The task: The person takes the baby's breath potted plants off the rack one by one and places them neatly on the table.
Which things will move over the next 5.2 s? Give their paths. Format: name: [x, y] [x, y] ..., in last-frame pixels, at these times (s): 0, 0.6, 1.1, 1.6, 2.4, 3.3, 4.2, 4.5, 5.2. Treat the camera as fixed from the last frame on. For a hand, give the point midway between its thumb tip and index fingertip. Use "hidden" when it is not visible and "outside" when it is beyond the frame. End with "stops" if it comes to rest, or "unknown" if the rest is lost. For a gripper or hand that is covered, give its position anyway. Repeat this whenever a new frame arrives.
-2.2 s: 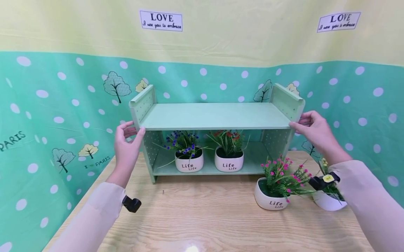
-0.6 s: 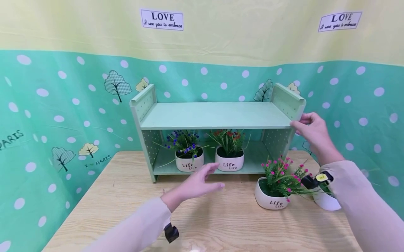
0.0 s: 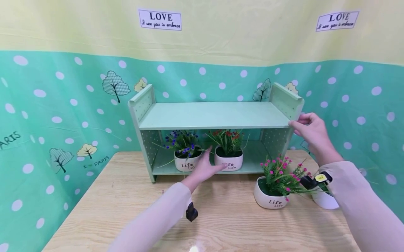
white pot with orange-red flowers: [229, 153] [228, 153] [229, 153] [230, 155] [231, 164] [232, 181] [233, 188] stops
left hand: [217, 154] [222, 150] [224, 153] [225, 156] [226, 166] [225, 184] [226, 191] [225, 190] [211, 180]

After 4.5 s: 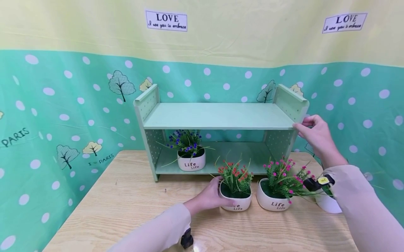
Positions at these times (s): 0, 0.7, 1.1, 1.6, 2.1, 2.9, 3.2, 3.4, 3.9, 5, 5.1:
left hand: [227, 190] [214, 180] [202, 175] [185, 169] [176, 163] [181, 155] [183, 155] [183, 154] [182, 156] [179, 162] [180, 163]

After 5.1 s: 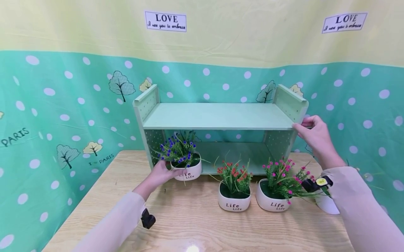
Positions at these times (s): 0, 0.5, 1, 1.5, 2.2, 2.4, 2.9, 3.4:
white pot with blue flowers: [185, 159] [184, 166] [185, 175] [186, 183] [187, 185] stops
left hand: [179, 163] [178, 169] [179, 178] [178, 185] [182, 187] [183, 188] [183, 189] [174, 191]

